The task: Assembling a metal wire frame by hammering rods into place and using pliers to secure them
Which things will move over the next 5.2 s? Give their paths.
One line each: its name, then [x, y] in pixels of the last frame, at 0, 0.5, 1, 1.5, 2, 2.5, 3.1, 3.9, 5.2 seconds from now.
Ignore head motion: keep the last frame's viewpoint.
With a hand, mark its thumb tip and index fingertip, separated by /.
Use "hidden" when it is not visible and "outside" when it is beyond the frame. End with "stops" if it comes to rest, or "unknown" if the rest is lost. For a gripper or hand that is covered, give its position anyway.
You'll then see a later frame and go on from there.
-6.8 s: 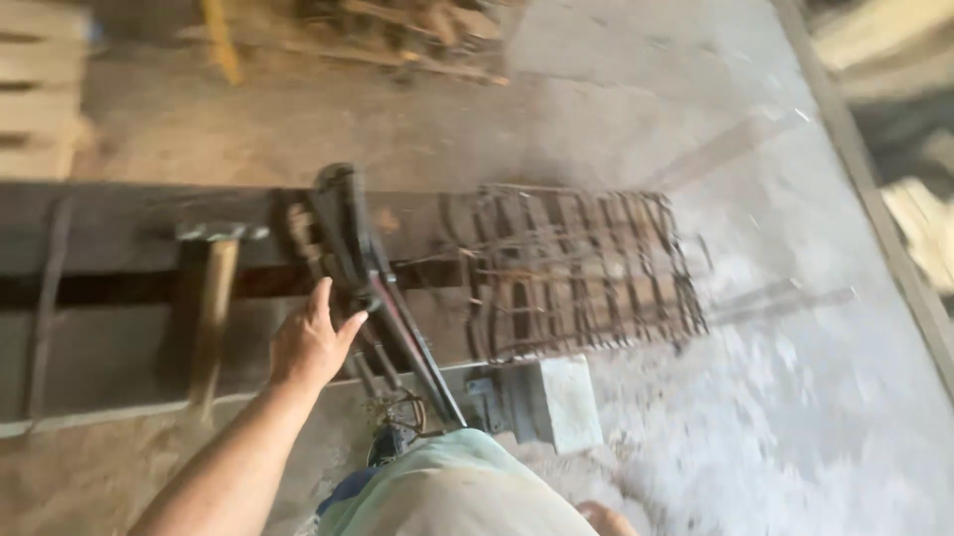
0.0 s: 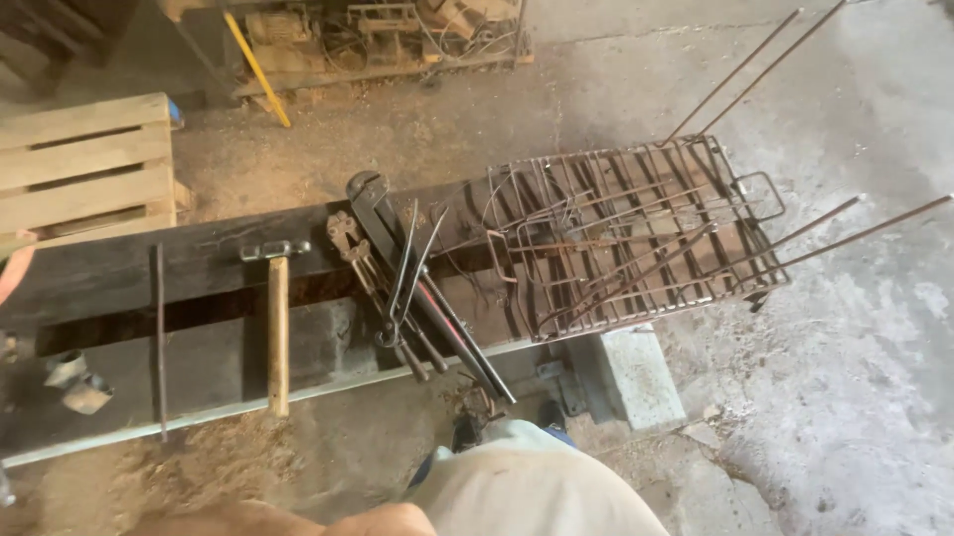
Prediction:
long black steel pincers: [408, 280] [408, 280] [420, 272] [395, 282] [407, 388] [545, 448] [681, 416] [694, 396] [720, 392]

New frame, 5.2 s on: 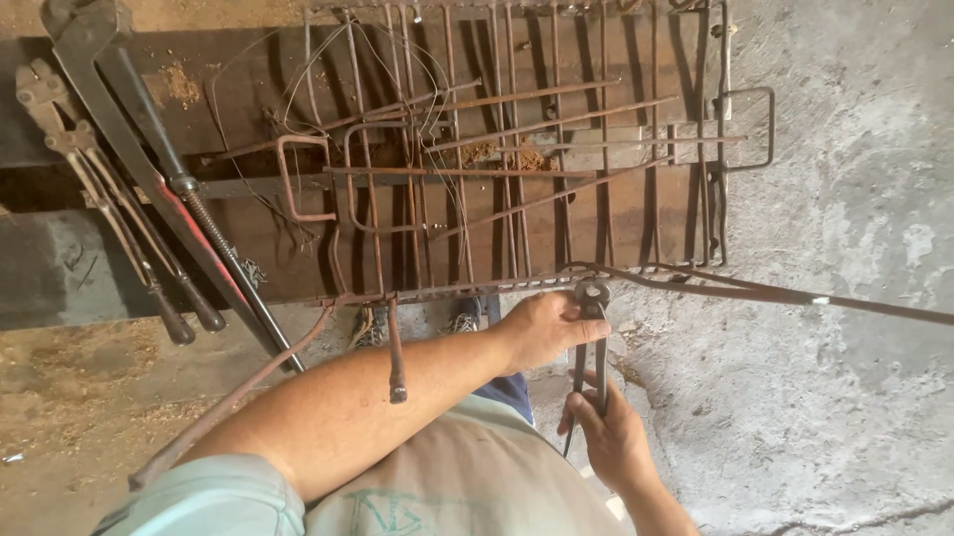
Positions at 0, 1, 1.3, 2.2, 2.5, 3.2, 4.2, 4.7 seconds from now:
long black steel pincers: [589, 362] [599, 375] [605, 393] [618, 391] [623, 397] [632, 400] [625, 393] [640, 394]
left hand: [607, 330]/[601, 325] [625, 326]/[611, 374] [606, 346]/[580, 355] [632, 268]/[611, 256] [662, 280]/[619, 286] [673, 292]/[596, 301] [668, 296]/[591, 305] [666, 294]/[617, 283]
right hand: [574, 394]/[577, 375] [575, 437]/[598, 388] [586, 452]/[576, 389] [622, 456]/[581, 401] [626, 454]/[582, 400] [635, 462]/[591, 406] [623, 437]/[591, 428] [653, 444]/[603, 426]

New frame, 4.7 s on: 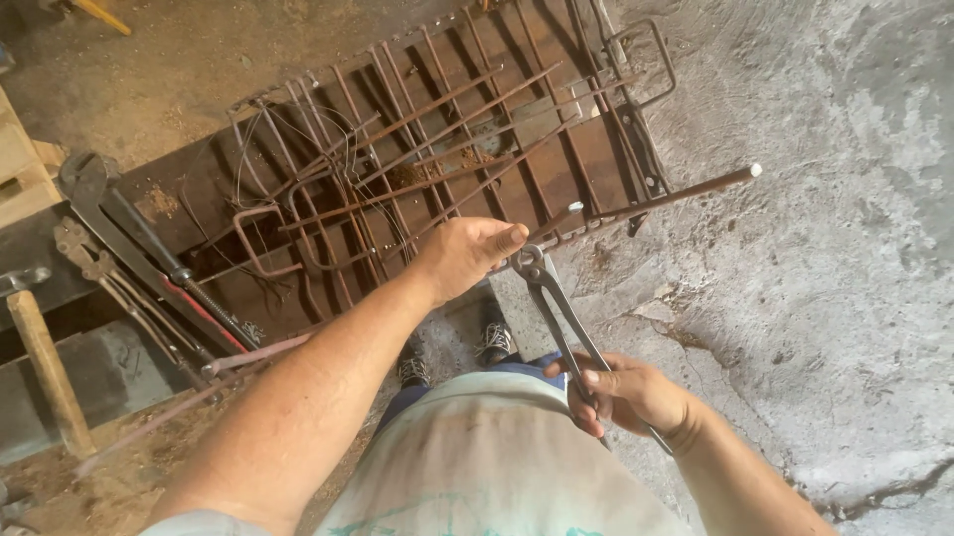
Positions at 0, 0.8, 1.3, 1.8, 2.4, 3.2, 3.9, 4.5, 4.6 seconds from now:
long black steel pincers: [569, 337] [558, 329] [544, 337] [565, 358] [594, 332] [659, 392] [554, 336] [555, 322] [555, 322]
left hand: [517, 235]/[524, 243] [507, 239]/[517, 257] [494, 245]/[507, 265] [503, 243]/[506, 267] [512, 242]/[492, 272] [516, 242]/[501, 271] [518, 238]/[505, 262] [521, 236]/[513, 249] [516, 237]/[512, 253]
right hand: [588, 379]/[548, 376] [545, 374]/[573, 372] [550, 384]/[547, 380] [578, 392]/[576, 365] [594, 367]/[576, 339] [605, 443]/[559, 405] [549, 363]/[537, 361] [546, 342]/[555, 347] [546, 341]/[560, 352]

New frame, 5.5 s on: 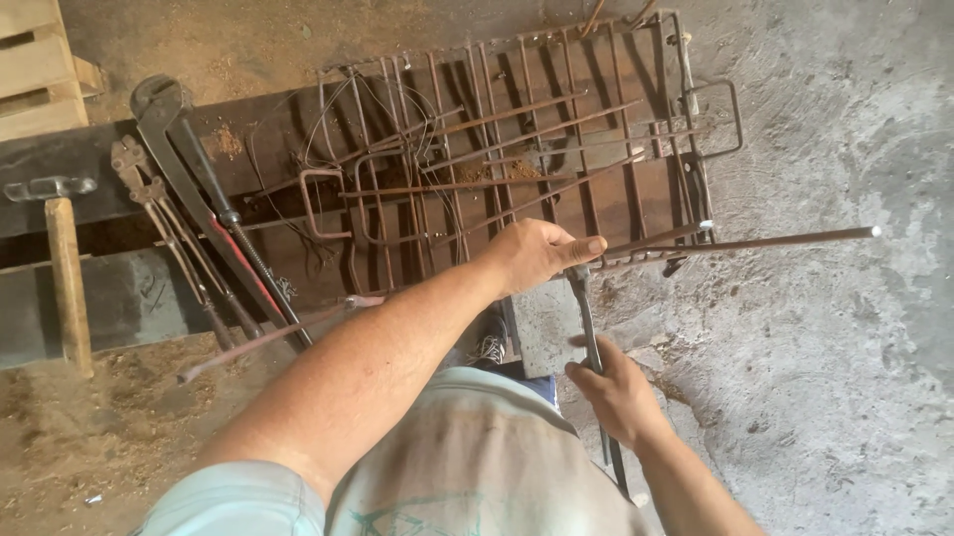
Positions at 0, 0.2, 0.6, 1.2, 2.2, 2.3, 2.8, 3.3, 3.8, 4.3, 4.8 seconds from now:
long black steel pincers: [595, 362] [588, 358] [579, 347] [574, 344] [570, 344] [571, 345] [559, 343] [542, 346] [542, 344] [566, 350] [568, 344]
left hand: [598, 248]/[573, 273] [601, 247]/[575, 267] [607, 249]/[579, 262] [573, 289]/[552, 276] [597, 290]/[590, 325] [592, 305]/[579, 330] [508, 270]/[493, 280] [504, 272]/[489, 283] [506, 273]/[489, 287] stops
right hand: [572, 368]/[573, 349] [557, 368]/[567, 369] [549, 351]/[575, 365] [547, 347]/[573, 352] [543, 399]/[537, 403] [543, 395]/[548, 407] [526, 388]/[533, 403] [504, 380]/[506, 399] [507, 380]/[510, 392] [540, 382]/[544, 396] [545, 373]/[558, 399]

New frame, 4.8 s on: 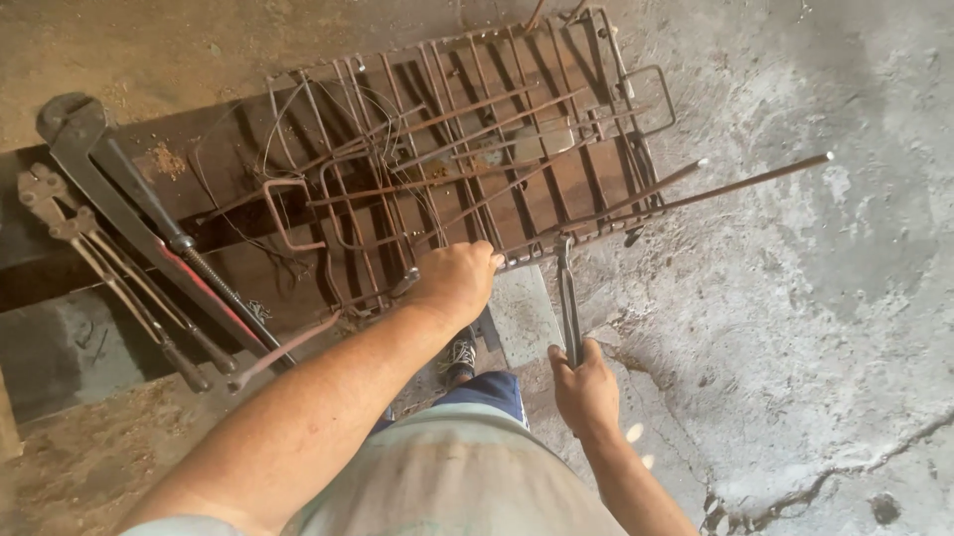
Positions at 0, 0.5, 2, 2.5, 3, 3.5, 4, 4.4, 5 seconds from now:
long black steel pincers: [571, 316] [579, 318] [611, 345] [529, 310] [544, 288] [549, 280] [540, 285] stops
left hand: [502, 262]/[486, 278] [415, 276]/[450, 265] [624, 375]/[597, 332] [540, 314]/[529, 324] [553, 317]/[529, 305] [562, 308]/[535, 303] [554, 310]/[529, 310] [539, 307]/[523, 324] [538, 302]/[525, 331]
right hand: [555, 347]/[570, 369] [560, 353]/[585, 373] [616, 379]/[602, 376] [582, 347]/[578, 319] [576, 287]/[593, 212] [581, 273]/[581, 221] [578, 273]/[579, 221] [576, 268]/[580, 222] [564, 267]/[577, 233]

